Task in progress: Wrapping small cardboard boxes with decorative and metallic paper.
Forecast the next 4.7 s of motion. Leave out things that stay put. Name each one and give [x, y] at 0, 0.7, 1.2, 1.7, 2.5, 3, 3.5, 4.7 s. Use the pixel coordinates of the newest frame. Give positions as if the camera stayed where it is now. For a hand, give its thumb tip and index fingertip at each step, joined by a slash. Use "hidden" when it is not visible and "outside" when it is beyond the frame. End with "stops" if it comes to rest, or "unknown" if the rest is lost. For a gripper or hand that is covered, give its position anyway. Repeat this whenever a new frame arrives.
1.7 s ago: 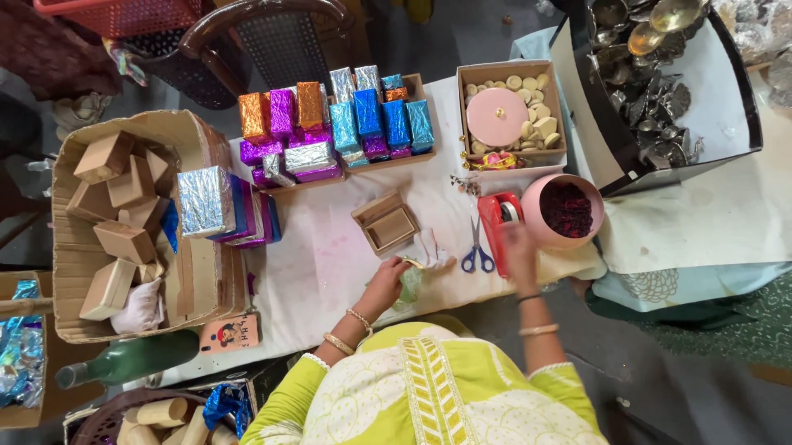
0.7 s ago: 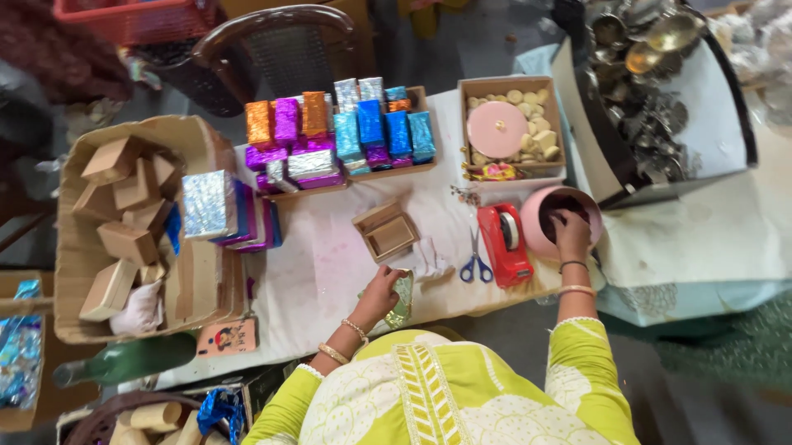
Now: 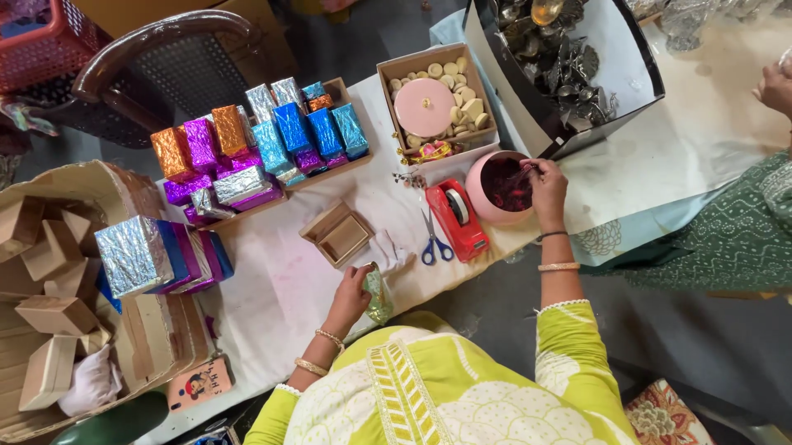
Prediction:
green and gold pouch: [376, 294] [376, 295] [376, 296] [376, 297] [382, 280] [380, 273] [361, 269] [349, 256]
dark red string: [519, 179] [524, 171] [531, 170] [528, 167] [468, 179] [361, 243] [359, 257] hidden
left hand: [364, 293]/[372, 269] [363, 294]/[370, 270] [362, 294]/[368, 270] [364, 295]/[367, 269] [370, 286]/[367, 253] [369, 273]/[357, 244] [369, 271]/[358, 249] [364, 268]/[338, 237]
right hand: [527, 168]/[524, 160] [533, 159]/[533, 151] [549, 144]/[540, 147] [566, 129]/[538, 141] [495, 142]/[459, 162] [370, 213]/[349, 234] [364, 236]/[354, 236] [364, 259]/[360, 250]

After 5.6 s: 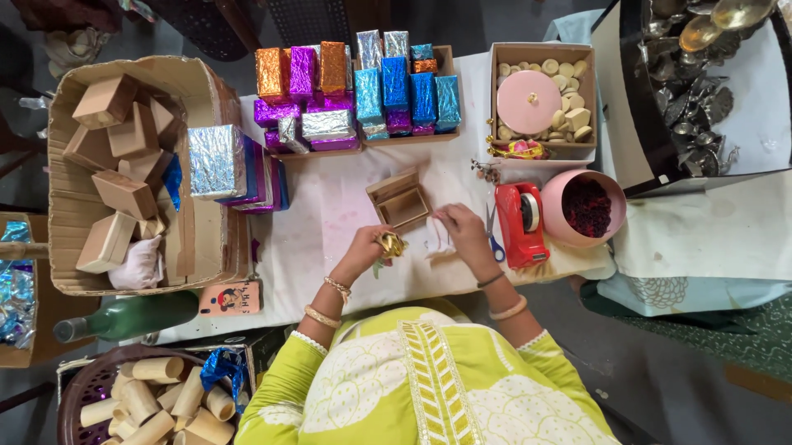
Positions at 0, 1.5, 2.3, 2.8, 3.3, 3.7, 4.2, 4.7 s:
green and gold pouch: [389, 248] [409, 256] [396, 214] [400, 218] [395, 215] stops
left hand: [390, 246]/[399, 238] [402, 265]/[401, 247] [386, 224]/[383, 209] [408, 246]/[401, 227] [399, 252]/[405, 224] stops
right hand: [440, 215]/[436, 213] [420, 255]/[418, 249] [407, 207]/[407, 193] [410, 210]/[402, 202] [409, 222]/[407, 217] [408, 229]/[411, 226] [411, 225]/[409, 225] [411, 220]/[406, 207]

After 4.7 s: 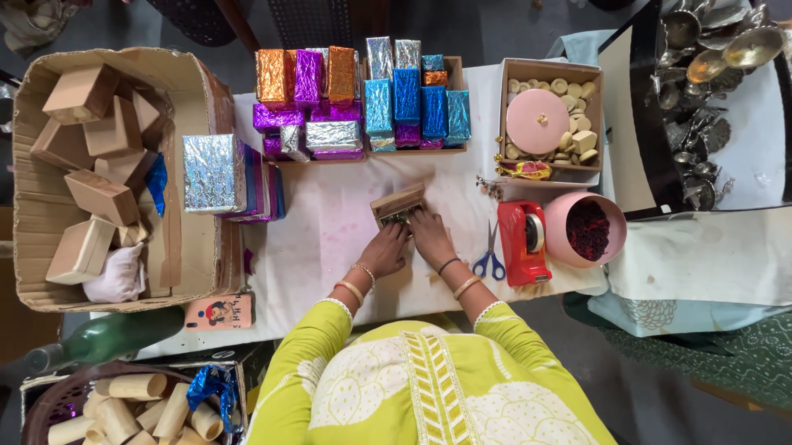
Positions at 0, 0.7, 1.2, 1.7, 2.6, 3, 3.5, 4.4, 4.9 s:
small brown hinged box: [398, 204] [400, 203] [400, 213] [410, 214] [411, 216] [398, 229] [383, 237] stops
crumpled white wrapper scrap: hidden hidden hidden hidden [437, 285] [429, 292] [425, 282] [405, 288] [413, 280]
brown basket of wooden tubes: [124, 414] [124, 414] [124, 414] [124, 414] [124, 414] [124, 414] [124, 414] outside outside
left hand: [402, 261]/[404, 233] [401, 256]/[403, 234] [386, 216]/[383, 188] [403, 233]/[401, 203] [399, 241]/[406, 208] [390, 259]/[378, 225] [337, 333]/[318, 306] [222, 415]/[218, 418] [226, 420]/[220, 421]
right hand: [414, 228]/[408, 216] [404, 225]/[410, 217] [406, 227]/[411, 219] [416, 244]/[419, 228] [428, 272]/[431, 263] [430, 294]/[429, 272] [435, 271]/[438, 259] [439, 279]/[447, 264] [434, 271]/[443, 255]

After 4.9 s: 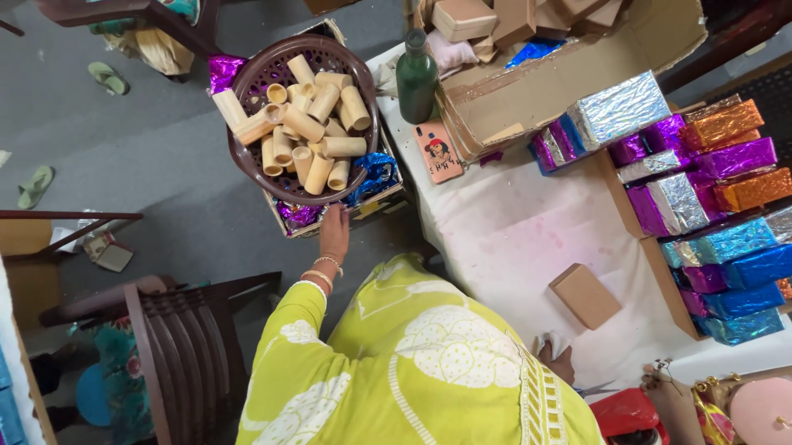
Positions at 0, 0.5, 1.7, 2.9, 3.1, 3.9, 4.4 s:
crumpled white wrapper scrap: [548, 344] [561, 347] hidden hidden hidden [552, 371] [552, 371]
brown basket of wooden tubes: [303, 121] [302, 126] [303, 136] [300, 139] [295, 139] [306, 133] [315, 129]
left hand: [347, 213]/[344, 207] [336, 213]/[334, 196] [335, 230]/[322, 243] [336, 221]/[340, 210] [338, 222]/[344, 208] [332, 209]/[331, 202] [324, 204]/[323, 200]

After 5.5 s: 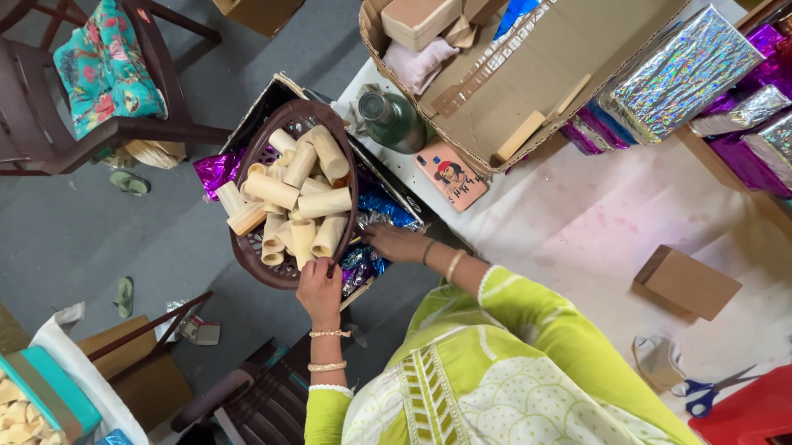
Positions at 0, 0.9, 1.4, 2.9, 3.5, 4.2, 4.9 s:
blue foil sheet: [381, 220] [375, 274] [384, 282] [402, 206] [401, 221] [412, 209] [420, 213]
left hand: [335, 264]/[331, 263] [342, 266]/[338, 264] [345, 268]/[341, 266] [392, 242]/[388, 231] [403, 239]/[393, 226] [394, 230]/[390, 215] [401, 234]/[396, 218]
right hand: [377, 249]/[366, 241] [433, 271]/[426, 262] [453, 265]/[447, 255] [469, 235]/[467, 232] [476, 240]/[475, 234] [490, 238]/[488, 229] [503, 237]/[503, 226]

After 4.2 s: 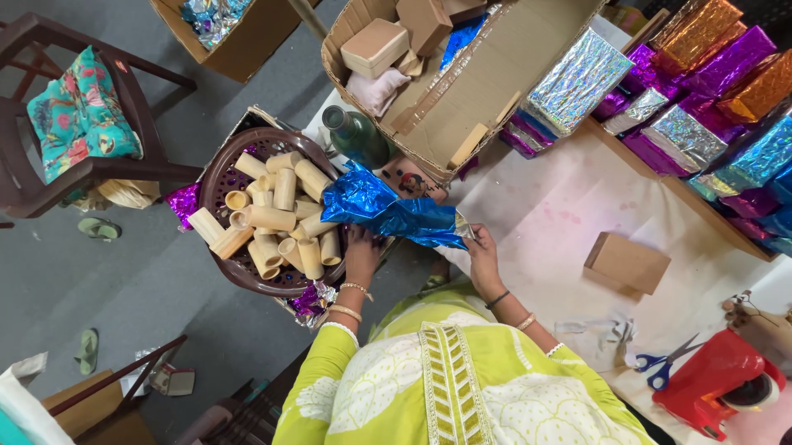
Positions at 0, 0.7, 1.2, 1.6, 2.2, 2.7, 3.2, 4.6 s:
blue foil sheet: [390, 211] [397, 211] [412, 212] [471, 205] [492, 224] [490, 223] [483, 215] [507, 232]
small purple foil piece: [365, 235] [365, 235] [365, 235] [365, 235] [399, 242] [399, 250] [406, 250] [459, 255]
left hand: [376, 240]/[371, 226] [382, 241]/[376, 227] [395, 247]/[391, 239] [430, 254]/[426, 247] [389, 250]/[391, 233] [403, 265]/[408, 254] [451, 275]/[439, 247] [471, 258]/[475, 242]
right hand: [465, 237]/[462, 229] [476, 234]/[475, 224] [496, 237]/[497, 227] [546, 231]/[551, 224] [572, 244]/[574, 237] [564, 242]/[565, 235] [550, 245]/[550, 235] [567, 244]/[574, 238]

